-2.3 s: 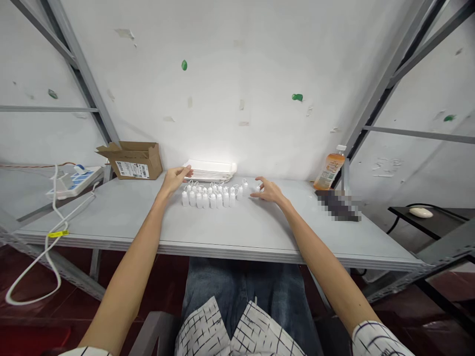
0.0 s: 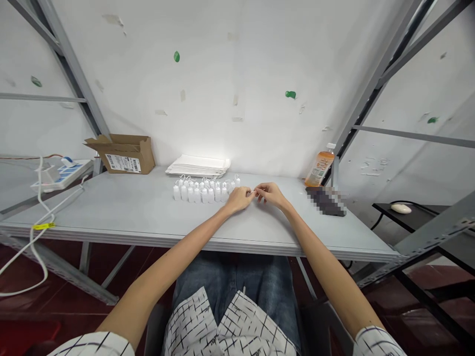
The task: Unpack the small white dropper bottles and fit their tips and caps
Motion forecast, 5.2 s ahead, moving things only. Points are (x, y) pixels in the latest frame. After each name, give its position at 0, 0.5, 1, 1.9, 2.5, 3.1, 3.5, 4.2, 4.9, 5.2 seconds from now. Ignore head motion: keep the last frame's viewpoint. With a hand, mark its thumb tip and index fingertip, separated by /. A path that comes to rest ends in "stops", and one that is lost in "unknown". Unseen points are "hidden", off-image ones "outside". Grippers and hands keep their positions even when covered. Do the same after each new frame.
small white dropper bottle: (252, 193) (254, 191) (254, 191) (259, 190) (256, 190) (257, 190) (257, 189) (257, 190) stops
left hand: (255, 192)/(252, 201) (255, 188)/(253, 197) (257, 188)/(255, 197) (261, 189)/(260, 190) (261, 193)/(261, 192) (262, 192)/(260, 190) (261, 189)/(261, 191) (261, 189)/(261, 192) (263, 190)/(264, 192) (264, 187)/(265, 193)
right hand: (255, 191)/(255, 194) (257, 185)/(254, 191) (260, 185)/(256, 190) (262, 179)/(265, 191) (260, 180)/(264, 194) (259, 181)/(263, 193) (258, 182)/(263, 193) (258, 184)/(263, 194) (260, 184)/(265, 193) (263, 183)/(265, 191)

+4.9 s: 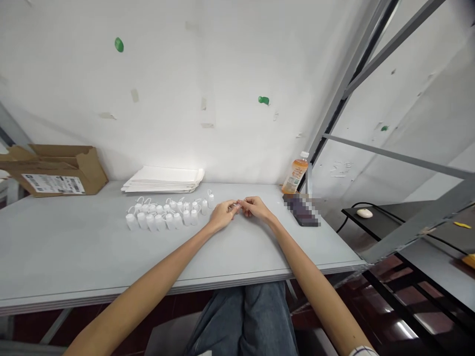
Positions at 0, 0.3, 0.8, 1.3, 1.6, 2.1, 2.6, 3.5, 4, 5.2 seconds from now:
left hand: (240, 206)/(240, 206) (240, 203)/(243, 207) (232, 196)/(236, 201) (239, 203)/(237, 202) (240, 203)/(238, 206) (239, 200)/(235, 210) (239, 205)/(240, 201) (239, 200)/(238, 202) stops
right hand: (236, 200)/(242, 208) (238, 200)/(241, 206) (237, 203)/(235, 203) (240, 198)/(245, 208) (239, 199)/(245, 209) (240, 199)/(246, 206) (241, 196)/(246, 206) (241, 199)/(245, 203) (242, 201)/(245, 202) (254, 204)/(250, 195)

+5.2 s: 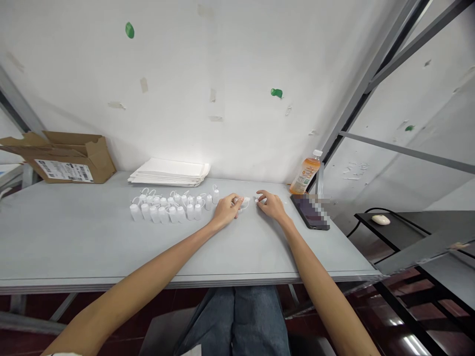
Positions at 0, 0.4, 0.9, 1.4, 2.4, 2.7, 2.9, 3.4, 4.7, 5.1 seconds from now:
right hand: (260, 203)/(256, 193) (248, 197)/(251, 203) (246, 201)/(247, 201) (247, 199)/(249, 202) (260, 189)/(260, 194) (274, 190)/(272, 194) (272, 198)/(269, 199) (267, 202)/(264, 203) (248, 197)/(248, 197) (244, 197)/(245, 199)

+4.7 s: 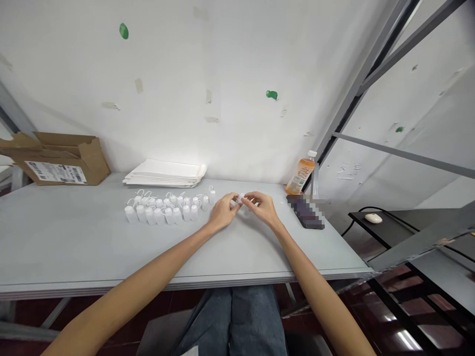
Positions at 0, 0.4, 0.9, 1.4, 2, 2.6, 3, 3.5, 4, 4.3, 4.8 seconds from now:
small white dropper bottle: (237, 201) (237, 202) (235, 194) (223, 187) hidden hidden (221, 187) stops
small white dropper bottle: (212, 195) (212, 195) (212, 195) (212, 195) (214, 191) (228, 194) (232, 200) stops
left hand: (242, 203)/(240, 200) (242, 204)/(242, 201) (230, 184)/(231, 184) (199, 165)/(201, 169) (207, 170)/(208, 173) (224, 184)/(224, 189) (233, 202)/(232, 197) (231, 202)/(229, 205) (234, 199)/(233, 208) stops
right hand: (244, 197)/(244, 198) (240, 198)/(241, 200) (236, 195)/(235, 197) (222, 190)/(223, 186) (216, 184)/(215, 182) (232, 188)/(229, 188) (233, 194)/(232, 193) (229, 195)/(233, 200) (230, 193)/(235, 200) (232, 189)/(234, 196) (232, 188)/(235, 195)

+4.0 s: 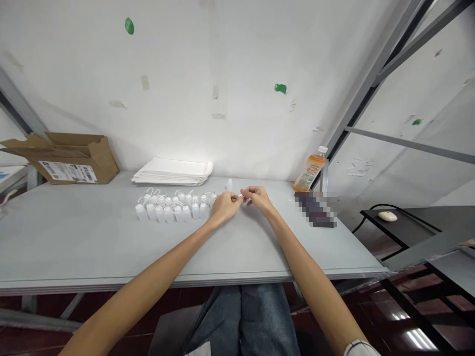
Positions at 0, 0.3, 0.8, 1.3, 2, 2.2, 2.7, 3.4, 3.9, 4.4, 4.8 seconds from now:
left hand: (242, 197)/(241, 206) (243, 193)/(243, 203) (243, 193)/(242, 203) (244, 194)/(242, 203) (244, 197)/(242, 199) stops
right hand: (239, 190)/(243, 198) (240, 187)/(243, 194) (240, 186)/(243, 193) (244, 183)/(246, 192) (238, 192)/(243, 198) (239, 192)/(244, 198) (239, 190)/(245, 195) (240, 190)/(245, 193) (243, 190)/(244, 190) stops

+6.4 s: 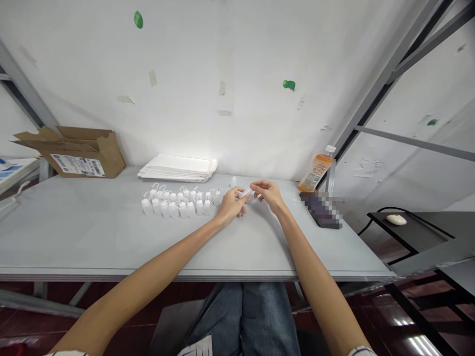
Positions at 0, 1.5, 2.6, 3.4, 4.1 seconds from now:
left hand: (250, 195)/(248, 194) (247, 192)/(248, 195) (249, 197)/(249, 194) (251, 199)/(252, 197) (254, 192)/(256, 198)
right hand: (249, 185)/(251, 187) (269, 192)/(275, 198) (266, 186)/(271, 193) (254, 200)/(258, 205) (259, 186)/(263, 193)

